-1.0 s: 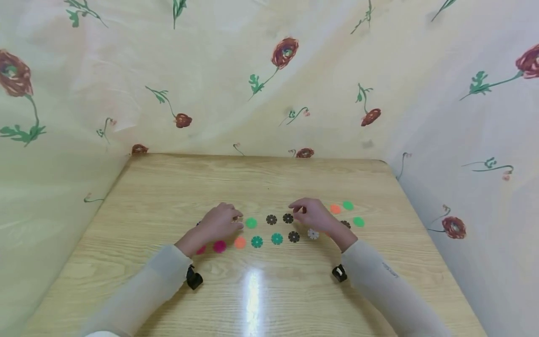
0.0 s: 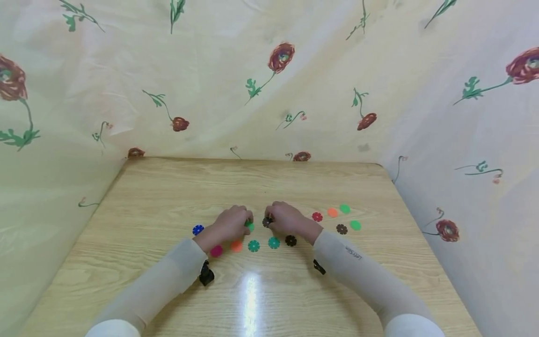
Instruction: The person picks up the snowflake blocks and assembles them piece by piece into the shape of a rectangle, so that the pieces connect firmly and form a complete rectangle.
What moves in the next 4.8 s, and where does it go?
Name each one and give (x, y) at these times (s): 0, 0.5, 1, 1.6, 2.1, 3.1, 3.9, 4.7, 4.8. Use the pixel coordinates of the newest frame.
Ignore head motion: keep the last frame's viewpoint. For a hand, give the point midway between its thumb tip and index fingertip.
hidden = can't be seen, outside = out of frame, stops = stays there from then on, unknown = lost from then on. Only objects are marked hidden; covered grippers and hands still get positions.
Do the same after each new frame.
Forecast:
light green snowflake block: (250, 227) (249, 226) (250, 223) (254, 213) (254, 212) (257, 215) (262, 222) (262, 229) (260, 228)
left hand: (260, 229) (259, 228) (259, 224) (262, 211) (263, 210) (264, 213) (268, 221) (275, 223) (274, 222)
right hand: (276, 223) (277, 221) (276, 220) (271, 216) (272, 214) (271, 215) (271, 212) (274, 212) (281, 210)

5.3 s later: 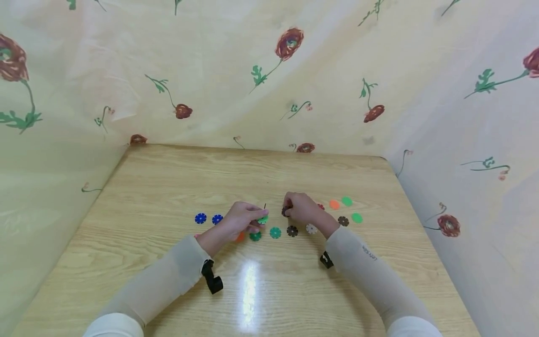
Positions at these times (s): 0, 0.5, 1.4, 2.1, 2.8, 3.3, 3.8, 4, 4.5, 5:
light green snowflake block: (263, 220) (263, 221) (265, 222) (263, 222) (266, 226) (264, 228) (263, 234) (264, 236) (269, 237) (264, 239)
brown snowflake block: (264, 208) (265, 210) (265, 212) (263, 213) (267, 217) (265, 221) (264, 226) (265, 228) (270, 231) (267, 233)
brown snowflake block: (286, 212) (270, 202) (266, 204) (263, 204) (268, 209) (267, 212) (267, 218) (269, 220) stops
brown snowflake block: (292, 230) (292, 230) (292, 230) (292, 230) (292, 230) (292, 230) (290, 226) (284, 217) (275, 211) (271, 213)
right hand: (292, 211) (280, 200) (275, 200) (273, 201) (277, 206) (298, 225) (299, 225) (294, 218) (285, 211) (279, 213)

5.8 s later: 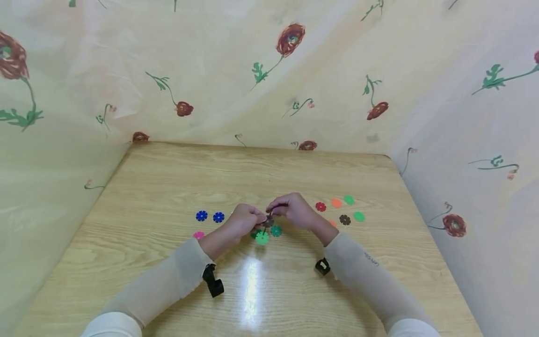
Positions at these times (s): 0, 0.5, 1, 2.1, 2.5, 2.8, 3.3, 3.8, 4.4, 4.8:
light green snowflake block: (262, 239) (265, 238) (268, 238) (266, 237) (263, 236) (265, 238) (264, 244) (266, 244) (265, 244) (266, 249)
red snowflake block: (320, 207) (320, 205) (305, 200) (270, 201) (269, 202) (267, 203) (267, 207) (267, 208) (266, 208) (269, 212)
pink snowflake block: hidden (304, 209) (304, 209) hidden hidden hidden hidden (304, 208) (301, 207) (283, 201)
left hand: (274, 220) (274, 219) (276, 219) (275, 217) (274, 217) (274, 216) (275, 209) (275, 209) (273, 209) (276, 212)
right hand: (281, 210) (329, 207) (314, 200) (280, 199) (279, 200) (278, 201) (284, 201) (312, 209) (307, 210) (292, 200)

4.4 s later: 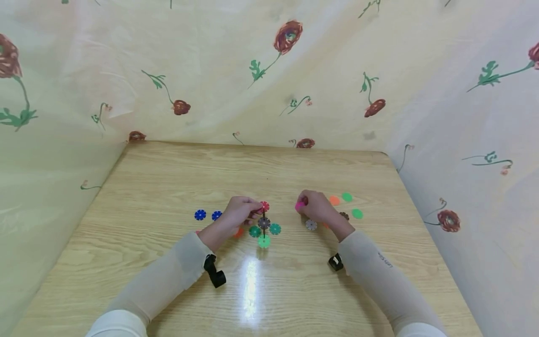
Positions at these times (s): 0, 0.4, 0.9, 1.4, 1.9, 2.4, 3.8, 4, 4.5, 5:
light green snowflake block: (264, 242) (265, 247) (263, 249) (261, 252) (261, 251) (263, 249) (259, 250) (261, 251) (265, 255) (264, 257)
brown snowflake block: (264, 233) (266, 238) (264, 240) (261, 244) (261, 242) (263, 241) (259, 240) (261, 242) (265, 246) (265, 247)
brown snowflake block: (264, 223) (266, 227) (267, 229) (264, 232) (263, 231) (264, 230) (259, 230) (262, 231) (266, 235) (266, 236)
brown snowflake block: (264, 214) (266, 219) (267, 221) (266, 224) (264, 222) (264, 221) (259, 221) (261, 221) (267, 226) (267, 227)
red snowflake block: (264, 206) (267, 210) (268, 212) (267, 215) (267, 213) (265, 213) (260, 212) (262, 213) (268, 217) (268, 217)
pink snowflake block: (300, 205) (282, 199) (273, 200) (269, 207) (266, 207) (265, 204) (258, 204) (260, 204) (267, 208) (268, 209)
white snowflake block: (311, 225) (311, 225) (311, 225) (311, 225) (311, 225) hidden (309, 224) (300, 218) (272, 197) (268, 198)
left hand: (272, 207) (275, 210) (277, 212) (276, 215) (273, 214) (272, 213) (266, 212) (269, 213) (276, 216) (275, 217)
right hand: (306, 208) (290, 197) (281, 201) (277, 207) (277, 205) (285, 232) (316, 225) (308, 216) (282, 194) (279, 195)

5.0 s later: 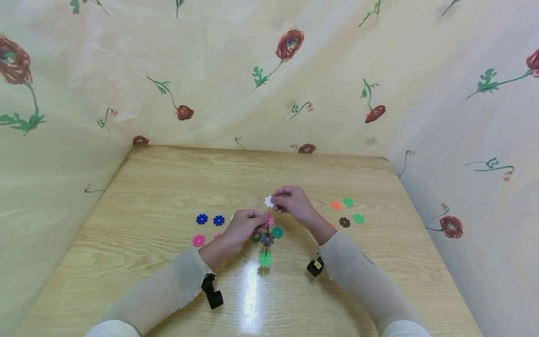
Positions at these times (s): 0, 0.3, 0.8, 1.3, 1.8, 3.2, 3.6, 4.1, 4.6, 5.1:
light green snowflake block: (265, 260) (266, 260) (258, 260) (254, 261) (252, 262) (270, 259) (269, 251) (266, 221) (263, 214) (266, 213)
brown snowflake block: (266, 251) (266, 251) (259, 251) (256, 252) (254, 252) (270, 249) (269, 242) (265, 213) (262, 207) (264, 207)
brown snowflake block: (267, 240) (267, 240) (262, 240) (259, 241) (257, 242) (269, 238) (267, 231) (263, 205) (261, 200) (263, 200)
brown snowflake block: (268, 230) (268, 231) (264, 231) (261, 231) (260, 233) (268, 229) (267, 223) (261, 197) stops
red snowflake block: (269, 221) (269, 221) (267, 222) (265, 224) (264, 224) (267, 220) (267, 214) (260, 190) stops
pink snowflake block: (269, 213) (269, 213) (267, 215) (266, 217) (265, 218) (266, 213) (266, 207) (258, 184) stops
white snowflake block: (269, 201) (269, 203) (267, 205) (268, 207) (266, 207) (266, 206) (265, 201) (257, 178) stops
left hand: (276, 221) (276, 221) (272, 222) (271, 223) (271, 223) (273, 207) (271, 201) (263, 181) (263, 178) (265, 177)
right hand: (280, 199) (279, 200) (277, 202) (278, 204) (277, 205) (276, 203) (283, 201) (291, 212) (290, 217) (289, 217)

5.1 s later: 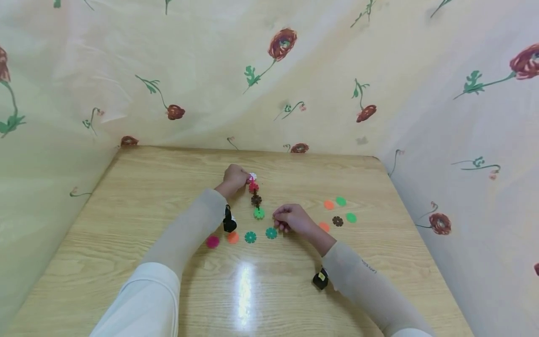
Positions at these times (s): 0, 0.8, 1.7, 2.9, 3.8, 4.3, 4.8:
light green snowflake block: (259, 213) (260, 218) (254, 258) (256, 269) (240, 264) stops
brown snowflake block: (258, 207) (259, 210) (254, 249) (257, 258) (240, 255) stops
brown snowflake block: (256, 200) (257, 203) (254, 238) (257, 247) (240, 243) stops
brown snowflake block: (255, 194) (256, 195) (254, 229) (256, 237) (240, 234) stops
red snowflake block: (253, 187) (254, 189) (254, 219) (255, 227) (240, 224) stops
pink snowflake block: (253, 182) (254, 182) (253, 211) (255, 219) (239, 217) stops
white snowflake block: (252, 177) (254, 177) (256, 204) (256, 211) (240, 209) stops
teal snowflake block: (271, 233) (271, 232) (267, 204) (263, 209) (248, 209) stops
teal snowflake block: (250, 237) (250, 237) (250, 237) (250, 237) (247, 234) (251, 236) (263, 212)
left hand: (258, 177) (259, 180) (261, 206) (263, 211) (247, 209) stops
right hand: (282, 217) (276, 232) (276, 205) (271, 212) (257, 234) (260, 237) (271, 210)

